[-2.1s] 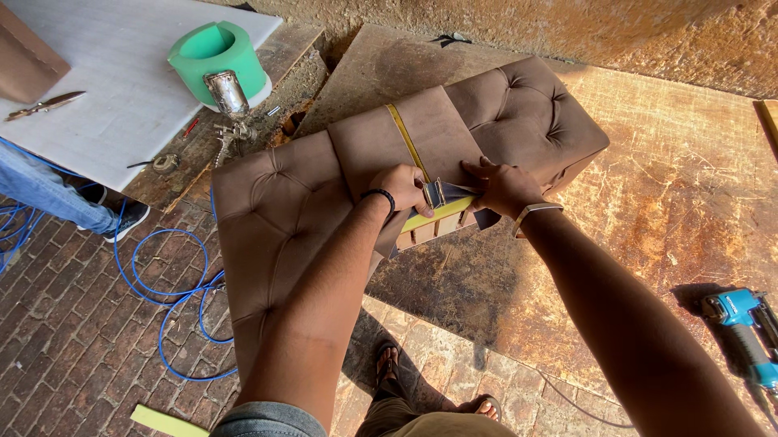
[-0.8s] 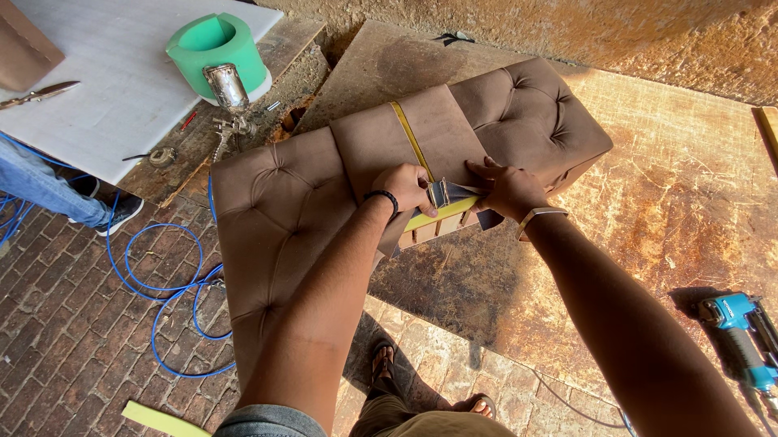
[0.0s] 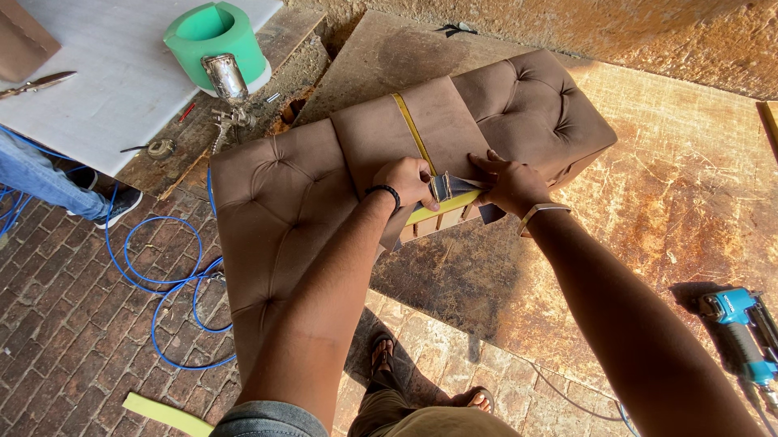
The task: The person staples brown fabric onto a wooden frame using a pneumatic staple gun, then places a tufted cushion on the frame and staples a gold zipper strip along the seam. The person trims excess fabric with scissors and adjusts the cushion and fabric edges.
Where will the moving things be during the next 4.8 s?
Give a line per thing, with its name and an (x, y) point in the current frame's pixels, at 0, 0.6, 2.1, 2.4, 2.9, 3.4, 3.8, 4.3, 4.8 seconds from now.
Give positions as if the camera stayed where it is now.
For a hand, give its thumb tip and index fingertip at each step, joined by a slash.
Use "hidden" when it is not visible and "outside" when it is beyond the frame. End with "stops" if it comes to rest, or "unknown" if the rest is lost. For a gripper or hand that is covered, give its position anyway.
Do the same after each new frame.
left hand: (434, 213)/(425, 187) (435, 214)/(426, 187) (430, 225)/(423, 199) (433, 227)/(423, 202) (435, 225)/(428, 200) (439, 219)/(427, 204) (437, 221)/(428, 200) (436, 217)/(424, 195) (439, 210)/(427, 190)
right hand: (475, 208)/(470, 156) (475, 209)/(469, 157) (447, 143)/(469, 113) (449, 145)/(469, 114) (452, 143)/(473, 113) (452, 141)/(474, 111) (452, 138)/(474, 109) (455, 175)/(468, 142) (442, 220)/(459, 158)

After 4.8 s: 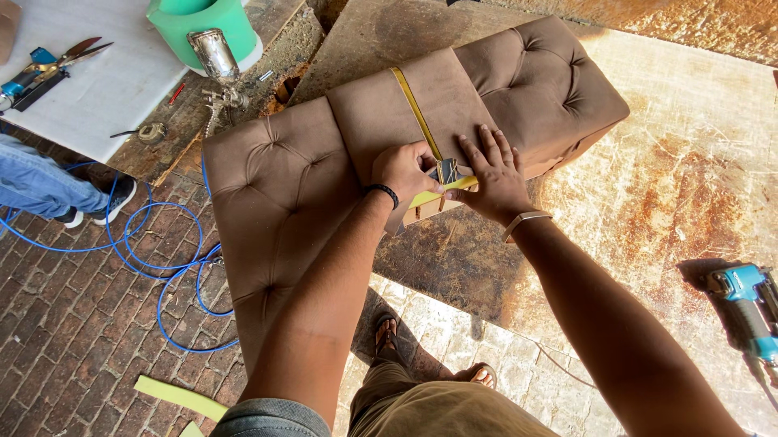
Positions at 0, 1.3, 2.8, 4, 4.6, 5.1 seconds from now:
brown tufted upholstered wooden frame: (355, 170) (355, 170) (355, 170) (379, 199) (515, 244) (506, 253)
brown padded panel with gold strip: (416, 121) (418, 87) (403, 26) (436, 149) (576, 231) (576, 231)
left hand: (441, 191)/(429, 170) (376, 125)/(398, 76) (382, 68)/(368, 27) (286, 257)/(277, 268) outside/(480, 423) (408, 234)/(403, 234)
right hand: (444, 201)/(461, 136) (467, 87)/(453, 58) (444, 50)/(477, 15) (494, 166)/(481, 125) (556, 261)/(584, 227) (512, 392)/(533, 359)

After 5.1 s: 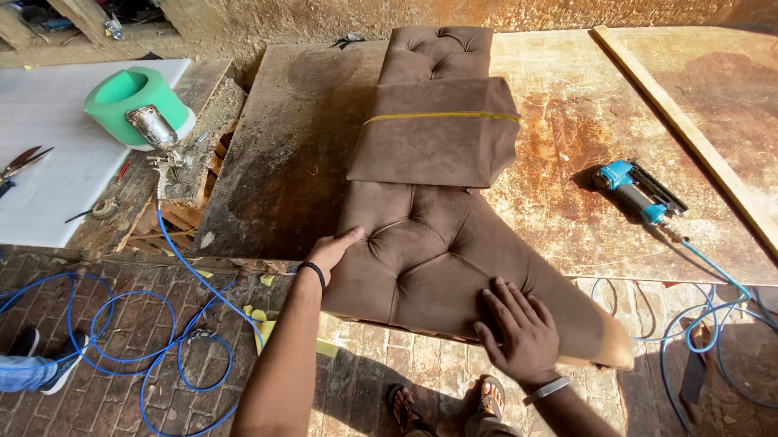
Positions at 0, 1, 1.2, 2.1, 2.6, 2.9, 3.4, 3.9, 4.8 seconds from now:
brown tufted upholstered wooden frame: (435, 206) (471, 173) (461, 169) (446, 163) stops
brown padded panel with gold strip: (435, 130) (435, 130) (405, 134) (350, 217) (352, 263) (358, 255) (349, 269) (331, 273) (332, 275)
left hand: (361, 230)/(360, 236) (492, 226)/(504, 238) (419, 235)/(421, 234) (325, 150)/(351, 159) (347, 243)/(351, 213) (404, 183)/(410, 172) (489, 227)/(504, 194) (484, 217)/(503, 185) (483, 215)/(501, 182)
right hand: (482, 321)/(488, 288) (463, 218)/(471, 188) (463, 217)/(480, 186) (476, 213)/(471, 204) (459, 249)/(450, 256) (469, 241)/(461, 239) (473, 255)/(470, 265) (458, 251)/(448, 271) (453, 253)/(443, 272)

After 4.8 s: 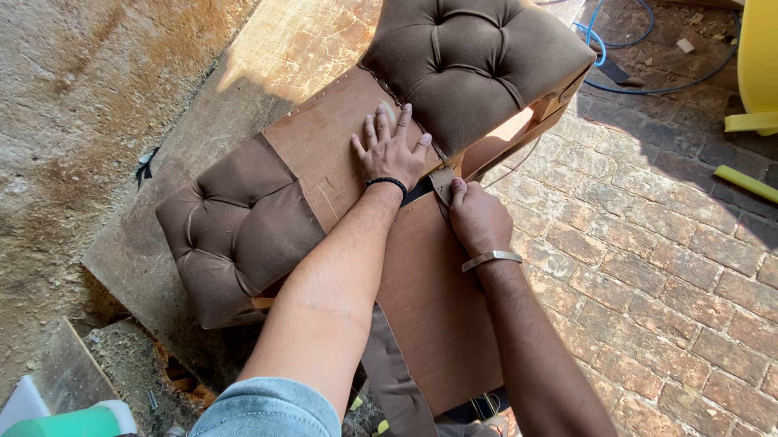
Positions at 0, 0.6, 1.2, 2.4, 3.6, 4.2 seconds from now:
brown padded panel with gold strip: (438, 310) (429, 266) (428, 265) (447, 252) (435, 251) (435, 251)
left hand: (428, 137)/(407, 103) (429, 132)/(415, 110) (343, 234)/(355, 255) (355, 230)/(366, 232) outside/(283, 430) outside
right hand: (457, 181)/(463, 205) (469, 173)/(465, 179) (401, 174)/(400, 162) (378, 175)/(361, 141) unknown

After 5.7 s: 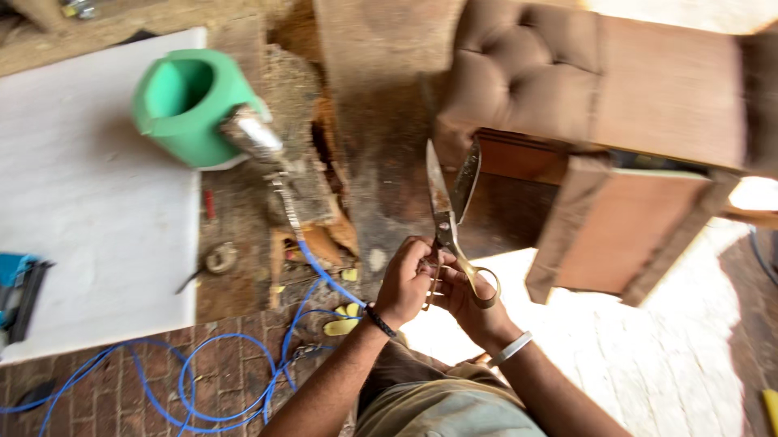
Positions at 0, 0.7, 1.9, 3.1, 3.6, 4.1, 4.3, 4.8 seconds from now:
brown padded panel with gold strip: (626, 231) (626, 231) (624, 241) (642, 248) (620, 254) (613, 251) (605, 250) (602, 253)
large brass-handled scissors: (447, 228) (669, 239) (702, 136) (677, 141) (663, 153) (664, 171) (653, 178) (647, 183)
left hand: (426, 268)/(434, 262) (573, 294)/(572, 271) (565, 188)/(541, 198) (592, 193)/(572, 199) (560, 199)/(541, 205) (546, 196)/(526, 200) (543, 197)/(522, 203) (543, 202)/(522, 203)
right hand: (462, 268)/(432, 255) (592, 290)/(570, 274) (708, 149)/(775, 151) (723, 176)/(770, 137) (675, 186)/(717, 163) (652, 194)/(690, 196) (646, 217)/(681, 209) (649, 214)/(677, 219)

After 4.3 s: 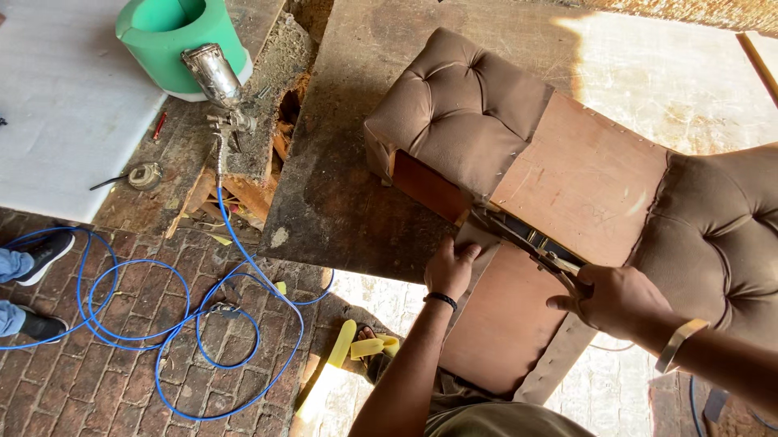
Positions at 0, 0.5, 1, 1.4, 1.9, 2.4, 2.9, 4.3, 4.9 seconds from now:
brown padded panel with gold strip: (511, 318) (507, 319) (503, 321) (495, 324) (496, 321) (504, 329) (518, 325) (510, 309) (519, 313)
large brass-handled scissors: (537, 251) (535, 258) (530, 261) (524, 263) (512, 275) (526, 266) (550, 240) (541, 214) (549, 252)
left hand: (478, 247)/(461, 246) (475, 250)/(462, 245) (474, 253)/(457, 250) (473, 240)/(457, 235) (462, 253)/(451, 246) (461, 260)/(447, 254) (466, 256)/(449, 250) (468, 218)/(472, 218) (465, 231)/(469, 233)
right hand: (552, 299)/(590, 305) (559, 298)/(586, 315) (533, 314)/(569, 312) (531, 297)/(552, 294) (511, 313)/(533, 327) (544, 296)/(558, 316) (573, 268)/(599, 265) (553, 248)/(561, 257) (578, 285)/(595, 302)

